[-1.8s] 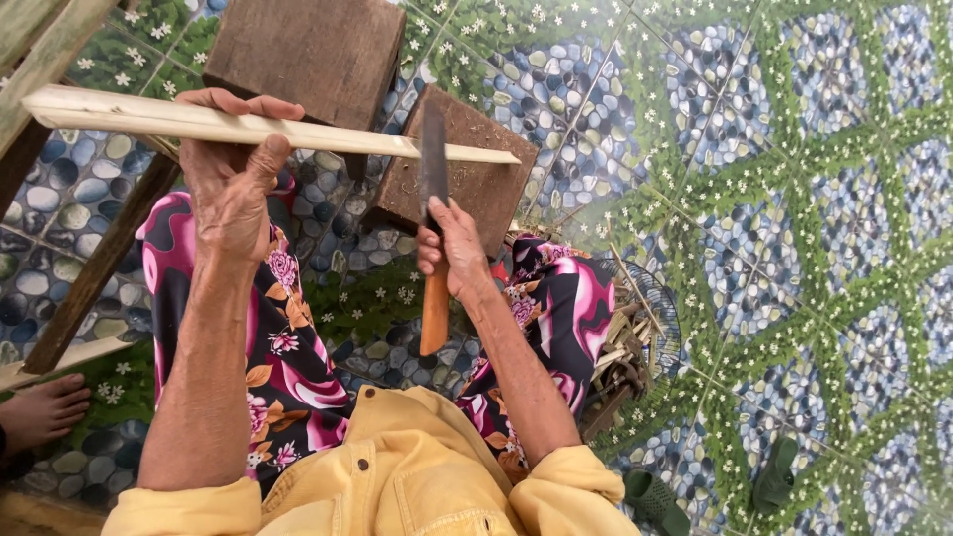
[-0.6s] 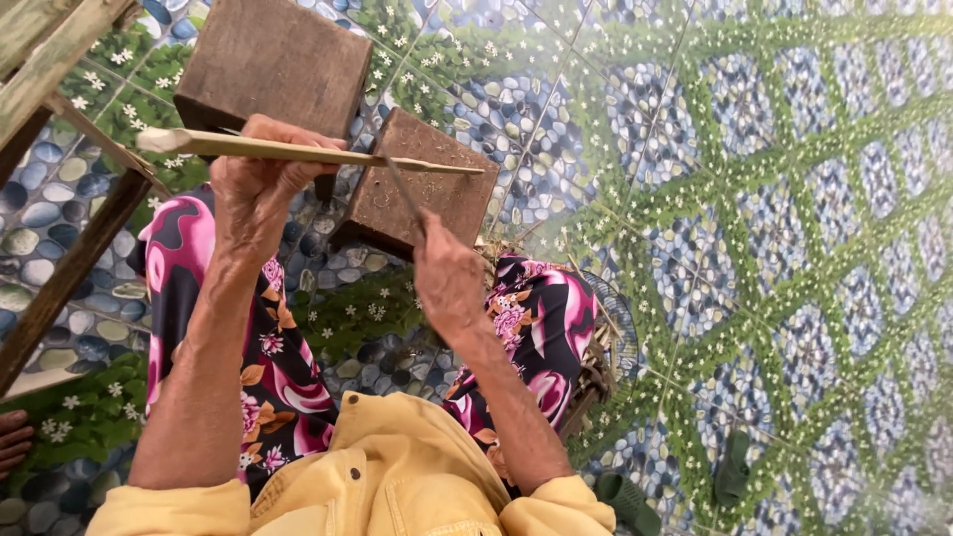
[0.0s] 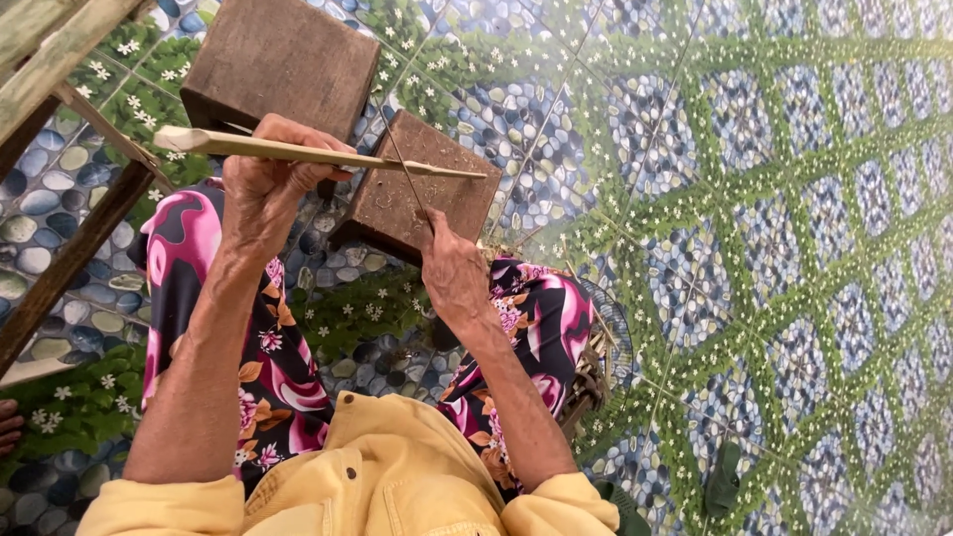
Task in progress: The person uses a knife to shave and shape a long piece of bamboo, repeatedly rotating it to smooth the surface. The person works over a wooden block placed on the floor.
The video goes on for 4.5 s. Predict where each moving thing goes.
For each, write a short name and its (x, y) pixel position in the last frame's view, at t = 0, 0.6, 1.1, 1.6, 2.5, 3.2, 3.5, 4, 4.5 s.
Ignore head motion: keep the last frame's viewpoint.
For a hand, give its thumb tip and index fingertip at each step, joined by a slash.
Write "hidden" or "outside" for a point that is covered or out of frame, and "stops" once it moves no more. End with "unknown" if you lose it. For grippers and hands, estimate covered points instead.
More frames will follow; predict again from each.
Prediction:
long split bamboo strip: (319, 155) (321, 158) (323, 161) (324, 159) (335, 169) (313, 147) (263, 132) (284, 147) (332, 169)
knife with orange wooden handle: (424, 213) (429, 218) (449, 221) (427, 222) (460, 222) (462, 240) (451, 219) (441, 207) (447, 208)
left hand: (327, 159)/(324, 156) (329, 159)/(324, 156) (328, 159)/(325, 157) (328, 156)/(323, 153) (345, 175)/(348, 172) (315, 148)/(311, 139) (274, 136)/(257, 121) (297, 151)/(279, 137) (351, 171)/(349, 145)
right hand: (435, 236)/(427, 217) (431, 229)/(427, 217) (439, 229)/(434, 222) (428, 235)/(423, 219) (459, 231)/(448, 224) (458, 241)/(446, 229) (435, 222)/(439, 208) (427, 199)/(426, 212) (436, 195)/(441, 183)

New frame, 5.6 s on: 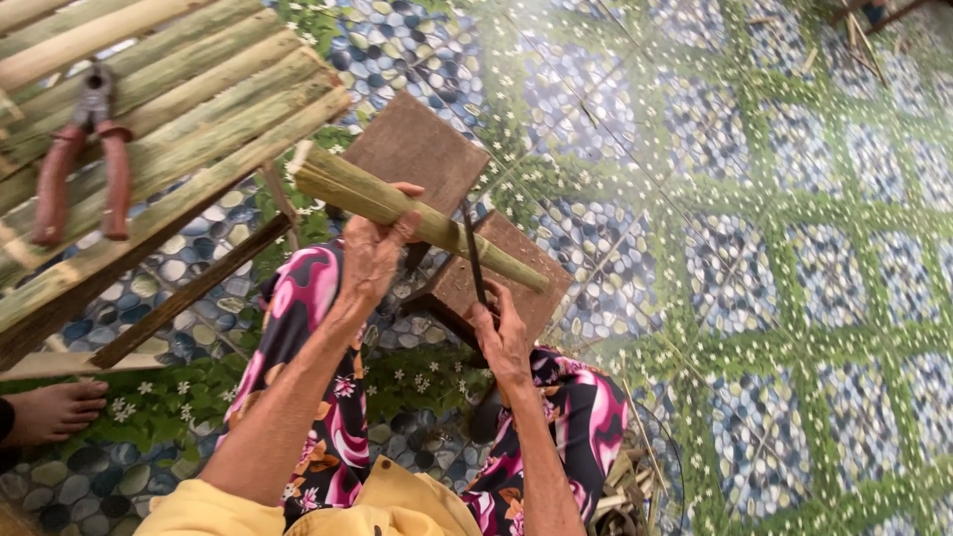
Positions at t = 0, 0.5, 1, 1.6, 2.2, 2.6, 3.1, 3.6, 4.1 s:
long split bamboo strip: (417, 220) (424, 217) (428, 220) (428, 223) (428, 224) (429, 222) (444, 246) (445, 254) (450, 246)
knife with orange wooden handle: (481, 295) (515, 318) (512, 313) (498, 314) (486, 310) (527, 300) (506, 294) (506, 303) (528, 302)
left hand: (417, 205)/(417, 186) (438, 225)/(434, 196) (444, 228)/(441, 207) (443, 231)/(441, 210) (445, 233)/(445, 209) (441, 230)/(439, 209) (458, 260)/(465, 244) (462, 266)/(471, 253) (465, 260)/(474, 246)
right hand: (480, 299)/(486, 277) (522, 304)/(516, 294) (511, 295)/(507, 308) (498, 296)/(490, 306) (490, 299)/(481, 308) (518, 295)/(532, 271) (507, 308)/(512, 292) (512, 305)/(508, 303) (522, 309)/(520, 304)

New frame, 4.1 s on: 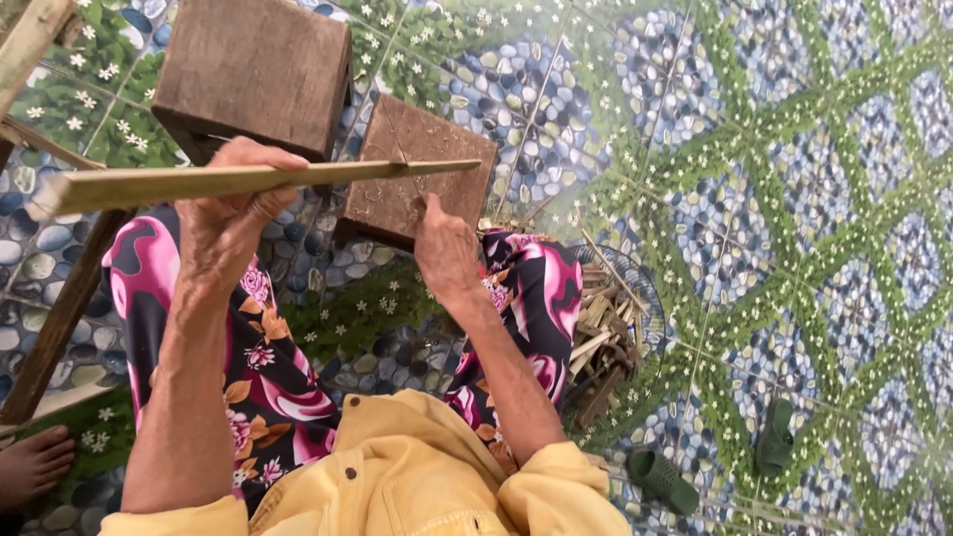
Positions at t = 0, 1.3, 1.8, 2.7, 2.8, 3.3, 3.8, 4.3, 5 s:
knife with orange wooden handle: (424, 201) (442, 211) (443, 182) (458, 180) (450, 186) (404, 202) (413, 197) (396, 202) (430, 215)
left hand: (295, 187)/(298, 165) (288, 201)/(267, 178) (295, 180)/(269, 165) (280, 158)/(271, 145) (268, 156)/(255, 147) (277, 175)/(263, 166) (285, 185)/(271, 177) (293, 188)/(280, 177) (273, 169)/(257, 161)
right hand: (419, 211)/(418, 207) (456, 235)/(440, 224) (423, 188)/(422, 183) (440, 175)/(438, 182) (438, 180)/(443, 180) (406, 215)/(409, 196) (413, 211)/(417, 219) (408, 219)/(408, 204) (419, 190)/(413, 211)

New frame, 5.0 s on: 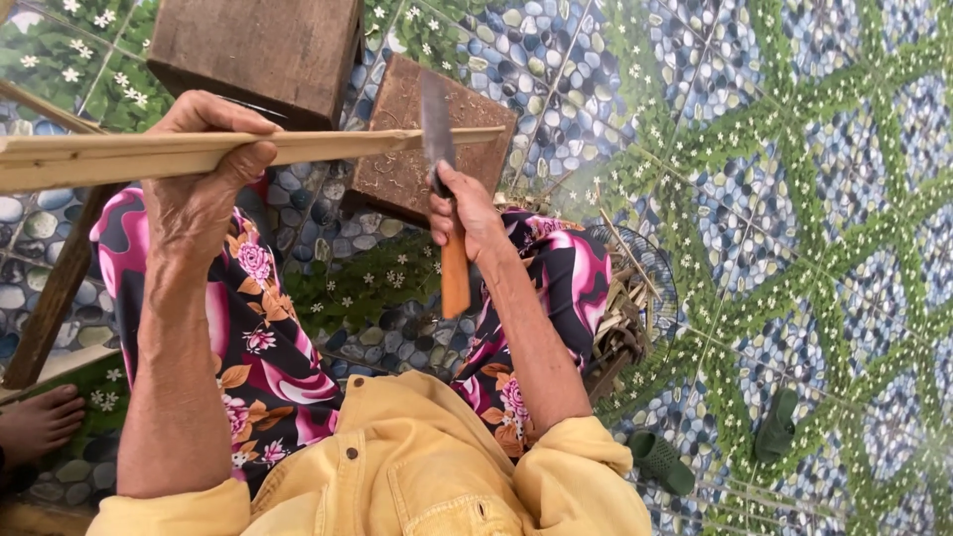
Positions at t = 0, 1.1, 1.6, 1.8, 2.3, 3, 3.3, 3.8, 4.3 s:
long split bamboo strip: (253, 150) (593, 123) (388, 201) (357, 204) (224, 106) (196, 112) (197, 124) (223, 132) (200, 123)
knife with orange wooden handle: (444, 194) (553, 155) (481, 188) (458, 195) (461, 199) (372, 155) (385, 159) (401, 158) (364, 155)
left hand: (274, 138)/(257, 129) (383, 205)/(391, 193) (423, 205)/(428, 147) (411, 206)/(414, 179) (306, 112)/(295, 107) (268, 117)/(244, 110) (279, 131)/(266, 128) (289, 125)/(272, 121) (286, 134)/(268, 127)
right hand: (433, 166)/(426, 188) (553, 131)/(545, 120) (491, 144)/(488, 153) (458, 141)/(449, 149) (459, 172)/(457, 173) (378, 171)/(380, 165) (388, 181)/(390, 166) (417, 169)/(408, 137) (392, 182)/(386, 164)

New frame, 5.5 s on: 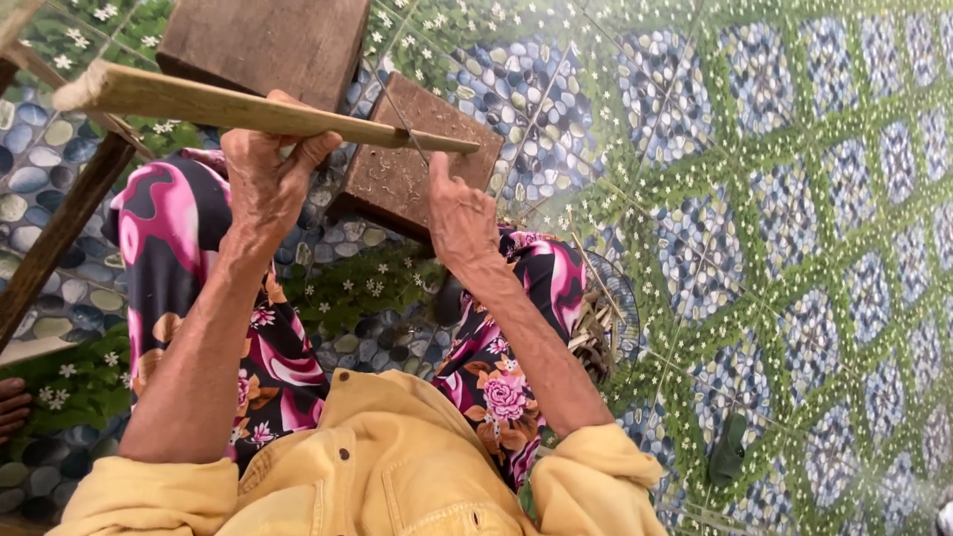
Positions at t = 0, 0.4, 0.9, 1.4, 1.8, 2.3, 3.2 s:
long split bamboo strip: (276, 116) (250, 107) (245, 98) (244, 106) (253, 115) (267, 111) (289, 115)
knife with orange wooden handle: (427, 161) (423, 164) (422, 164) (440, 169) (459, 190) (442, 210) (423, 212)
left hand: (336, 127)/(312, 115) (329, 127)/(307, 132) (316, 127)/(289, 135) (334, 134)/(311, 126) (330, 133)/(310, 124) (325, 129)/(290, 105) (331, 121)/(291, 98)
right hand: (436, 170)/(438, 152) (426, 185)/(419, 176) (431, 204)/(421, 185) (450, 181)/(450, 178) (459, 199)/(459, 186) (434, 189)/(438, 203) (417, 188)/(414, 201)

